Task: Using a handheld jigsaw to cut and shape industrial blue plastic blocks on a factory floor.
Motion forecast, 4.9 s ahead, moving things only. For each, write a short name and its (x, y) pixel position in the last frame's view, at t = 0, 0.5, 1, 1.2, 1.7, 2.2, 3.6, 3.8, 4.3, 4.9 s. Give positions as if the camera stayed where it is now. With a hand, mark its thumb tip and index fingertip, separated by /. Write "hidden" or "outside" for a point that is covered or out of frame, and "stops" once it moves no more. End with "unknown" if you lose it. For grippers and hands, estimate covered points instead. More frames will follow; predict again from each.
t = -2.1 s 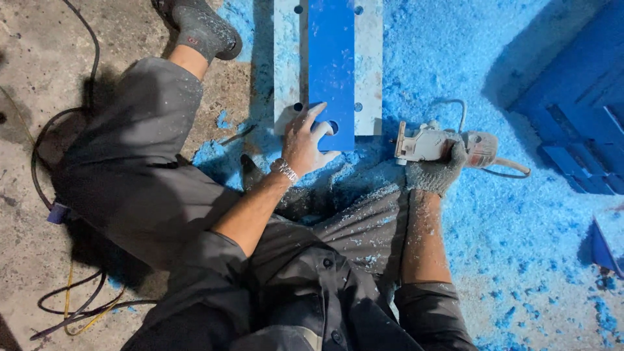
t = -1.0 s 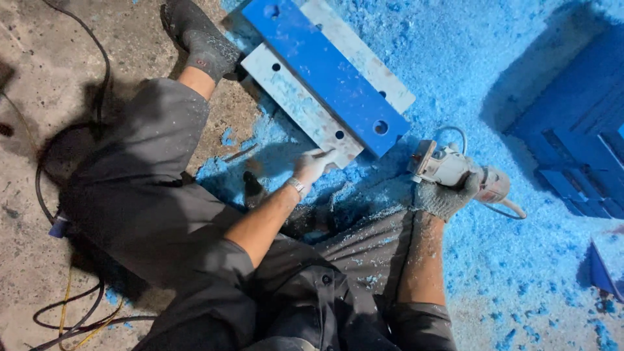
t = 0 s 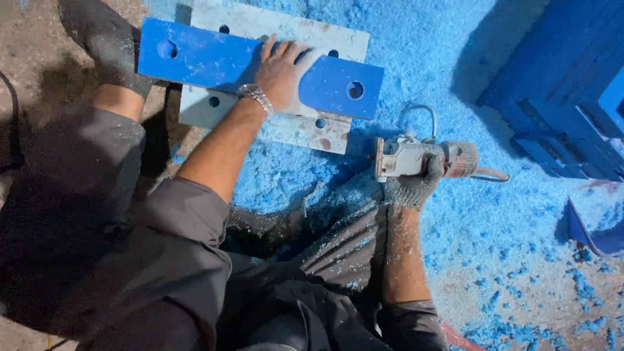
blue plastic block with two holes: (261, 69) (258, 73) (259, 77) (259, 81) stops
gray handheld power cutter: (426, 160) (430, 161) (428, 132) (428, 133) (424, 125) (419, 121) (419, 116) (420, 114) (422, 112) (420, 107)
left hand: (311, 118)/(321, 48) (309, 120)/(313, 52) (319, 96)/(353, 57) (321, 87)/(353, 52) (322, 89)/(350, 49) (324, 111)/(351, 50) (331, 125)/(349, 55) stops
right hand: (437, 160)/(421, 139) (427, 163)/(435, 140) (407, 144)/(427, 127) (404, 142)/(424, 127) (407, 161)/(423, 150) (393, 133)/(412, 122) (386, 121)/(408, 110) (386, 120)/(404, 111) (388, 115)/(398, 113) (387, 112)/(401, 105)

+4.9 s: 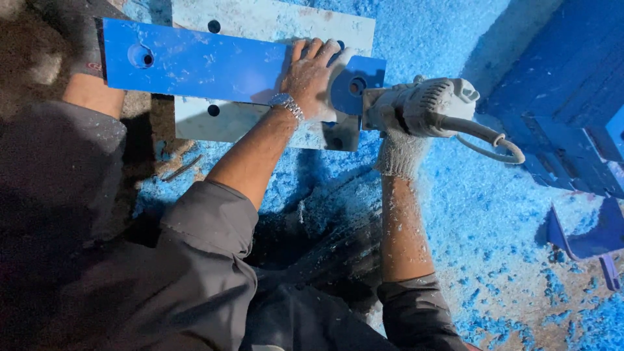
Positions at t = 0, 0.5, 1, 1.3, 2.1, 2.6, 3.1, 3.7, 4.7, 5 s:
gray handheld power cutter: (419, 107) (421, 103) (423, 96) (425, 92) (429, 79) (431, 72) (432, 63) (435, 52) (436, 35) (436, 28)
left hand: (330, 123)/(348, 48) (330, 124)/(348, 47) (331, 122)/(341, 60) (332, 123)/(342, 60) (331, 111)/(324, 87) (334, 115)/(324, 85) (337, 121)/(344, 56) (338, 122)/(347, 56) (340, 119)/(345, 58) (338, 123)/(344, 66)
right hand: (386, 110)/(399, 104) (387, 105)/(405, 95) (388, 98)/(403, 91) (389, 100)/(395, 102) (395, 82)/(409, 70) (389, 80)/(407, 65) (394, 71)/(409, 57) (395, 59)/(405, 54) (397, 36)/(397, 47) (405, 35)/(408, 29)

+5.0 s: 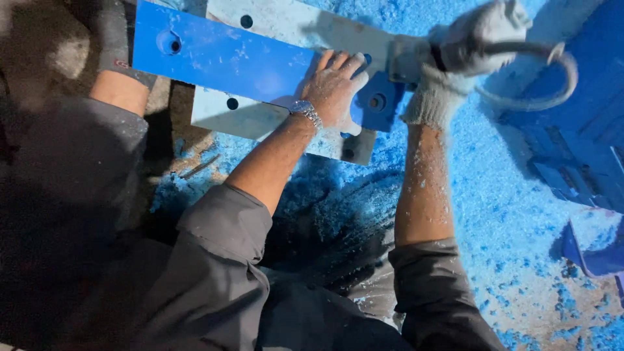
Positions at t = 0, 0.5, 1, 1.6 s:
gray handheld power cutter: (459, 47) (438, 132) (444, 109) (464, 68)
right hand: (427, 51)/(431, 46) (435, 92)/(443, 89) (428, 89)/(435, 89) (423, 70)/(428, 69)

